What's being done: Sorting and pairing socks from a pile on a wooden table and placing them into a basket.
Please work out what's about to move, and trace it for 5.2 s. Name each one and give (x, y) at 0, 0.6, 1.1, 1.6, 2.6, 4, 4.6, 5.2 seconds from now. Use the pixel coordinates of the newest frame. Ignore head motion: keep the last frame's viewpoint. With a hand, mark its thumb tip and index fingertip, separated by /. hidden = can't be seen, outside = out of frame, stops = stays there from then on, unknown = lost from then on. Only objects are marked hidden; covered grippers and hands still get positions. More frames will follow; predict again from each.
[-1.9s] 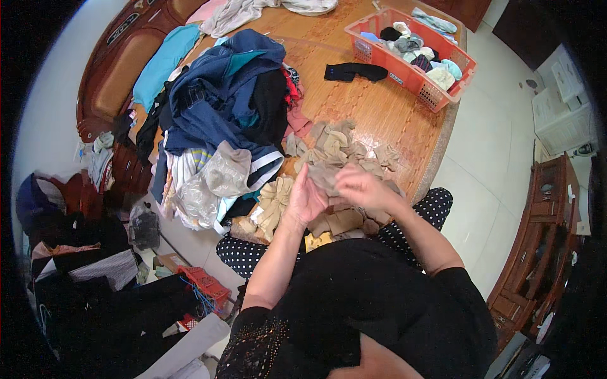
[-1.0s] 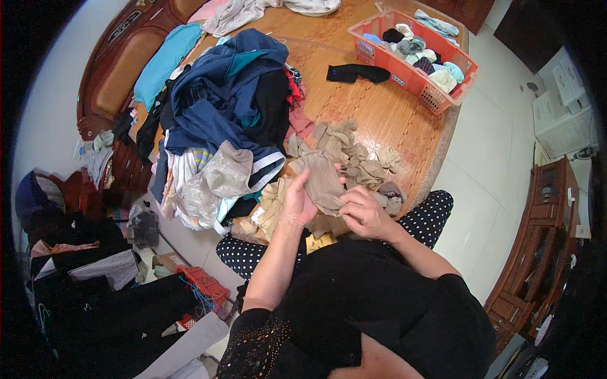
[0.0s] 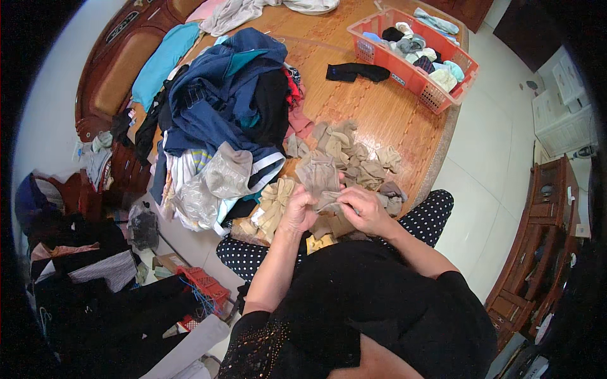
taupe sheer sock: (319, 177) (318, 177) (329, 189) (330, 207) (331, 221) (332, 228) (336, 222) (377, 220)
left hand: (319, 200)/(334, 172) (321, 203)/(335, 170) (334, 199)/(342, 182) (330, 209)/(337, 195) (326, 220)/(328, 211) (334, 222)/(342, 226) (323, 217)/(325, 215) (320, 207)/(323, 207)
right hand: (347, 207)/(344, 203) (341, 206)/(340, 200) (347, 193)/(348, 184) (348, 198)/(354, 195) (350, 217)/(340, 199) (334, 216)/(328, 209) (342, 218)/(343, 213) (380, 195)/(381, 194)

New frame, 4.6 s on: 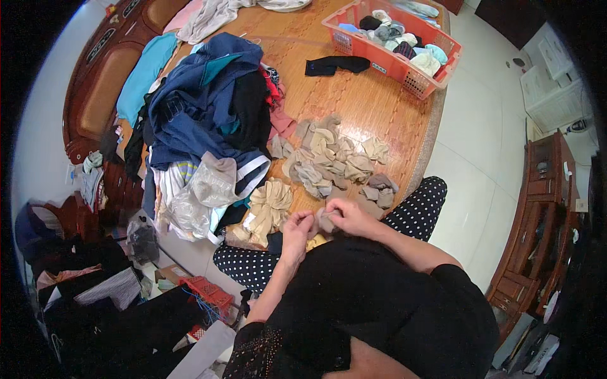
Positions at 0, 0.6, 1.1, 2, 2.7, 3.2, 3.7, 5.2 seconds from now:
taupe sheer sock: (325, 221) (369, 214) stops
tan sheer sock: hidden hidden hidden (307, 131) (317, 131) (322, 141) (312, 160) (300, 195)
left hand: (313, 217)/(315, 214) (309, 207)/(313, 207) (312, 202)/(306, 188) (310, 213)/(309, 205) (309, 190)/(311, 185) (317, 180)/(324, 168) (306, 165)/(335, 171) (284, 207)/(283, 197)
right hand: (332, 216)/(333, 211) (370, 188)/(371, 187) (369, 170)/(377, 138) (309, 140)/(311, 131) (360, 115)/(342, 115) (366, 120)/(341, 120) (365, 137)/(335, 138) (332, 198)/(327, 189)

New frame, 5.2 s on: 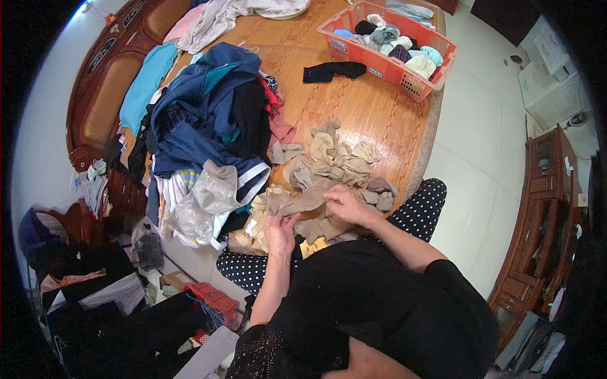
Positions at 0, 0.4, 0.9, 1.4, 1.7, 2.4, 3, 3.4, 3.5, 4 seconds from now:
tan sheer sock: (300, 200) (297, 173) (296, 173) (296, 173) (296, 173) (296, 173) hidden hidden hidden hidden
cream sheer sock: (366, 152) (366, 152) (366, 152) (367, 148) (359, 173) (320, 214) (309, 199) (306, 198) (307, 197) (301, 204)
khaki sheer sock: hidden hidden (355, 173) (355, 173) (354, 171) (350, 167) (348, 162) (340, 162) (338, 167) (324, 220)
left hand: (285, 213)/(284, 203) (312, 196)/(291, 179) (314, 202)/(313, 184) (316, 204)/(308, 189) (329, 205)/(322, 188) (322, 212)/(328, 206) (314, 217)/(320, 197) (311, 209)/(317, 185) (310, 206)/(317, 183) (312, 213)/(315, 203)
right hand: (332, 203)/(326, 194) (371, 162)/(377, 145) (379, 155)/(382, 152) (383, 148)/(382, 152) (369, 166)/(365, 164) (351, 154)/(353, 152) (375, 146)/(362, 145) (369, 144)/(356, 145) (366, 150)/(352, 152) (339, 214)/(340, 216)

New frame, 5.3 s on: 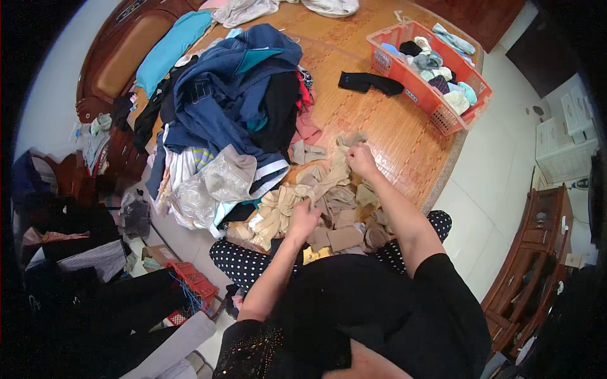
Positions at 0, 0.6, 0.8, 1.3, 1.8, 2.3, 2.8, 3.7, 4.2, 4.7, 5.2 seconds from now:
beige sheer sock: (337, 171) (323, 194) (319, 195) (335, 189) (332, 188) (335, 195) (317, 212) hidden hidden hidden hidden
light tan sheer sock: (366, 194) (366, 194) (366, 194) (366, 194) (366, 194) (366, 194) (366, 194) (373, 174) (334, 187) hidden hidden
bunch of beige socks: hidden hidden hidden hidden hidden hidden hidden (311, 199) (295, 196) (332, 181) (342, 175)
left hand: (320, 209)/(317, 204) (293, 166)/(335, 160) (284, 166)/(332, 156) (296, 170)/(322, 163) (298, 181)/(314, 165) (303, 183)/(312, 171) (306, 203)/(308, 204) (292, 205)/(291, 191) (264, 189)/(282, 177) (289, 175)/(306, 163) (319, 186)/(325, 179)
right hand: (351, 152)/(352, 152) (350, 222)/(352, 220) (353, 226)/(356, 223) (380, 195)/(376, 195) (382, 195)/(379, 193) (383, 197)/(380, 198) (353, 211)/(353, 206) (379, 174)/(378, 167) (341, 189)/(336, 185) (340, 181)/(325, 177) (340, 193)/(341, 172)

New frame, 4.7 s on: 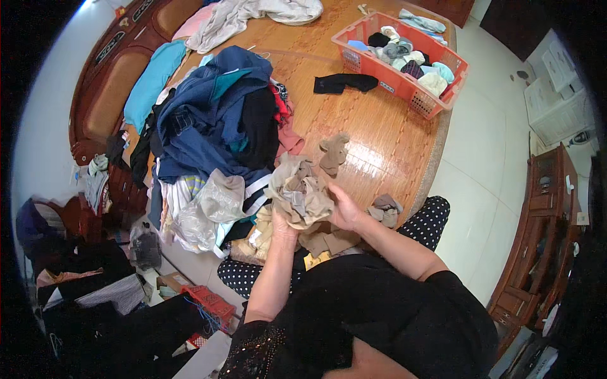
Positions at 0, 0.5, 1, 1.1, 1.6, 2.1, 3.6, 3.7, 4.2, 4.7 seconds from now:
bunch of beige socks: (300, 191) (313, 184) (323, 183) stops
gray and brown sock: hidden hidden (334, 185) (331, 186) (364, 163) (369, 179) (348, 209) (351, 214) (335, 220) (332, 223)
left hand: (279, 189)/(294, 175) (311, 194)/(317, 187) (309, 219)/(309, 212) (308, 221)/(309, 217) (319, 216)/(320, 217) (342, 207)/(332, 190) (332, 234)/(341, 226) (334, 235)/(340, 232) (327, 221)/(333, 229) (332, 233)/(334, 234)
right hand: (329, 187)/(315, 185) (332, 199)/(330, 178) (356, 181)/(358, 172) (345, 188)/(347, 182) (387, 159)/(375, 157) (393, 169)/(371, 167) (373, 185)/(370, 191) (374, 191)/(372, 196) (341, 231)/(346, 223) (337, 243)/(344, 237)

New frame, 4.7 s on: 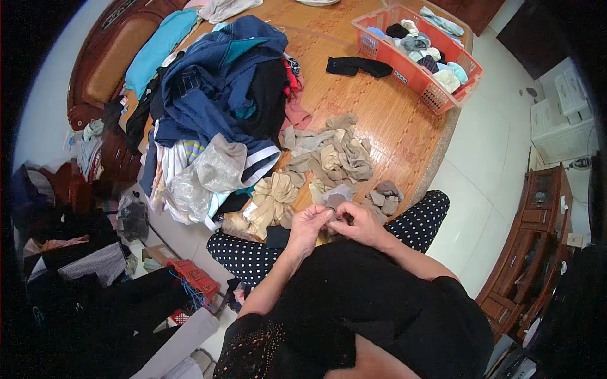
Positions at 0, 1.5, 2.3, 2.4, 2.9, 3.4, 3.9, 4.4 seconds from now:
bunch of beige socks: (339, 157) (339, 157) (339, 157) (339, 157) (333, 145) (345, 135) (348, 128) (371, 130)
gray and brown sock: (334, 202) (317, 227) (297, 231) (292, 235) (295, 231) (300, 228) (300, 226) (297, 185)
left hand: (332, 212)/(335, 214) (315, 220)/(318, 221) (299, 236)/(300, 236) (291, 231)/(292, 233) (291, 227)/(292, 230) (296, 221)/(297, 224) (298, 219)/(300, 222) (296, 158)/(298, 168)
right hand: (337, 224)/(344, 218) (326, 223)/(327, 224) (336, 204)/(333, 179) (341, 191)/(333, 163) (326, 166)/(320, 158) (365, 141)/(363, 126) (350, 164)/(351, 138) (369, 132)/(363, 119)

